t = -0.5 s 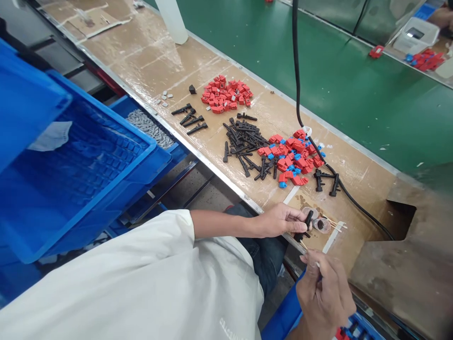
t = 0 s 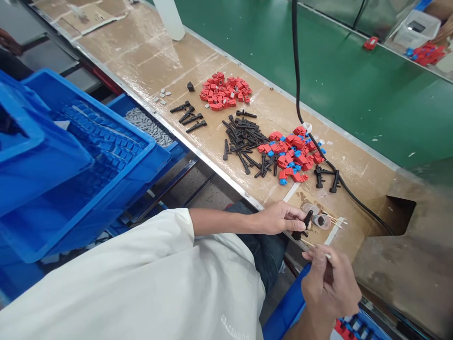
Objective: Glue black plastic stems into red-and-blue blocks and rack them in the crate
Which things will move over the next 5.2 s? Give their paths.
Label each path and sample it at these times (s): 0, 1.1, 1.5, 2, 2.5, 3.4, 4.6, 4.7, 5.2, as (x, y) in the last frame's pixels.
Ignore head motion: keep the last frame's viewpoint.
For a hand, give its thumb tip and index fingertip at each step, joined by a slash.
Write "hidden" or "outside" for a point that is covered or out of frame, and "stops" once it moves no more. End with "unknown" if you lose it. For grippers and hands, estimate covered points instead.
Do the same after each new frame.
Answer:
black plastic stem: (304, 225) (301, 214) (294, 213) (283, 211) (268, 204) (253, 202) (265, 183) (268, 185) (266, 199)
wooden cotton swab: (316, 248) (358, 266) (358, 265) (351, 241) (333, 226) hidden hidden hidden hidden
left hand: (314, 232)/(304, 232) (304, 210)/(300, 210) (296, 215)/(302, 211) (286, 214)/(289, 211) (266, 207)/(272, 205) (248, 203)/(249, 199) (266, 184)/(270, 187) (267, 183)/(272, 185) (264, 202)/(266, 197)
right hand: (316, 252)/(314, 249) (359, 265)/(357, 270) (361, 265)/(360, 272) (355, 243)/(353, 242) (337, 231)/(348, 223) (281, 180)/(286, 172) (338, 184)/(337, 181) (326, 181)/(325, 178) (308, 190)/(308, 185)

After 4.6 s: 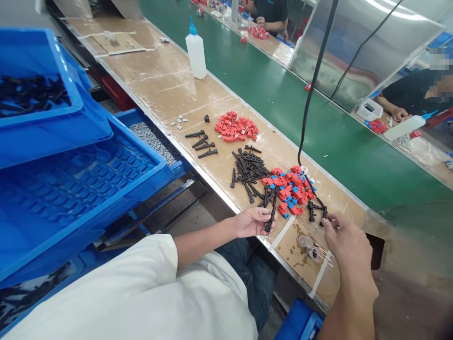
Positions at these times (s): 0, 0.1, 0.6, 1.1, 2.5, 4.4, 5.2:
black plastic stem: (271, 217) (274, 220) (273, 233) (267, 230) (275, 220) hidden (274, 214)
left hand: (274, 220)/(275, 221) (275, 219)/(276, 220) (272, 237)/(272, 231) (268, 226)/(271, 230) (274, 219)/(276, 222) unknown
right hand: (328, 223)/(327, 220) (319, 219)/(317, 215) (307, 228)/(306, 222) (286, 306)/(285, 303) (307, 235)/(306, 236) unknown

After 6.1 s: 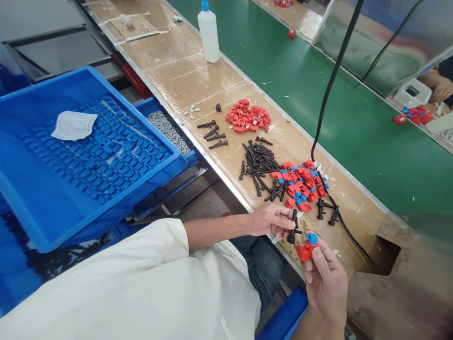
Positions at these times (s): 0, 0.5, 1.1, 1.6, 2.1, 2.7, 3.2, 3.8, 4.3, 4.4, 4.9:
black plastic stem: (293, 227) (292, 231) (296, 226) (298, 228) (303, 228) (294, 232) (296, 230) (296, 220) stops
red-and-blue block: (306, 247) (299, 250) (298, 244) (298, 245) (301, 249) (292, 256) (296, 252) (296, 240) stops
left hand: (296, 226)/(294, 227) (301, 235)/(291, 230) (306, 235)/(291, 225) (309, 234)/(294, 227) (302, 237)/(305, 239) (290, 244)/(296, 257) (292, 242)/(301, 250) (305, 229)/(287, 233) (307, 229)/(286, 228) (307, 228)/(286, 228) (308, 231)/(290, 226)
right hand: (314, 245)/(306, 238) (302, 251)/(307, 235) (298, 251)/(310, 234) (297, 250)/(309, 233) (293, 252)/(299, 240) (277, 248)/(295, 246) (281, 249)/(299, 240) (302, 242)/(290, 237) (296, 241)/(287, 240) stops

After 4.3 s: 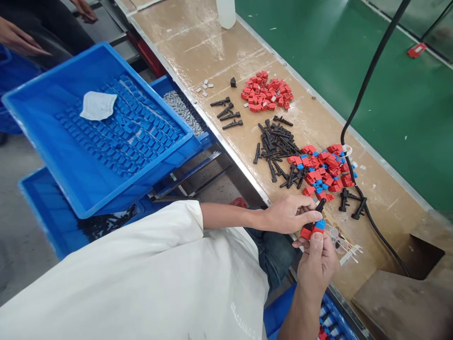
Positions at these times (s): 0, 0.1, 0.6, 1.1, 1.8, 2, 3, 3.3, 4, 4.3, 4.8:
black plastic stem: (318, 210) (319, 210) (320, 210) (316, 208) (313, 229) (315, 231) (305, 226) (338, 317) (312, 311) (310, 309) (316, 319)
red-and-blue block: (314, 230) (314, 229) (316, 231) (316, 231) (318, 254) (321, 255) (308, 249) outside (306, 320) (304, 318) (309, 328)
left hand: (335, 222)/(306, 219) (335, 222)/(307, 219) (337, 224)/(311, 217) (329, 219)/(311, 215) (306, 247)/(312, 244) (304, 256)/(316, 246) (301, 243)/(300, 240) (305, 322)/(330, 301) outside/(294, 335) outside/(291, 328) (295, 339)/(281, 319)
right hand: (317, 234)/(305, 232) (317, 234)/(306, 232) (319, 235)/(307, 235) (317, 236)/(307, 232) (294, 243)/(326, 241) (293, 245)/(328, 242) (290, 238)/(309, 241) (305, 314)/(322, 311) (303, 305)/(305, 306) (301, 307)/(303, 309) (308, 330)/(306, 327)

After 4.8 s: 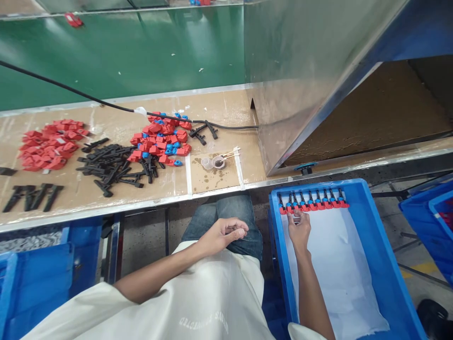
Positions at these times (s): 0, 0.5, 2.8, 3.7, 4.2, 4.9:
black plastic stem: hidden hidden hidden (132, 164) (138, 167) (167, 177)
left hand: (247, 231)/(247, 233) (238, 217)/(237, 218) (89, 152)/(100, 147) (104, 163)/(131, 168) (122, 164)/(159, 170) (166, 177)/(178, 178)
right hand: (289, 212)/(293, 212) (325, 206)/(328, 203) (175, 192)/(145, 184) (141, 176)/(159, 175) (212, 157)/(230, 150) (218, 158)/(220, 160)

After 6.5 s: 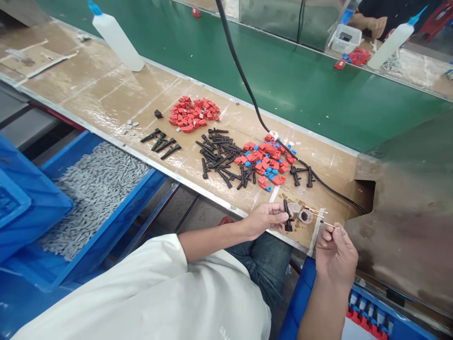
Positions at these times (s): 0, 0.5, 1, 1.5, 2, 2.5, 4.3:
wooden cotton swab: (323, 222) (311, 237) (292, 242) (295, 246) (283, 243) (283, 248) (294, 214)
black plastic stem: (287, 215) (288, 216) (285, 216) (284, 219) (281, 216) (279, 220) (255, 197)
left hand: (292, 218)/(290, 217) (291, 218)/(292, 220) (292, 220)/(288, 220) (289, 221)/(288, 225) (287, 220)/(284, 223) (284, 222)/(283, 225) (255, 196)/(261, 200)
right hand: (334, 227)/(331, 226) (318, 240)/(313, 238) (295, 244)/(289, 241) (301, 247)/(294, 246) (284, 252)/(278, 252) (286, 255)/(279, 255) (308, 179)/(309, 178)

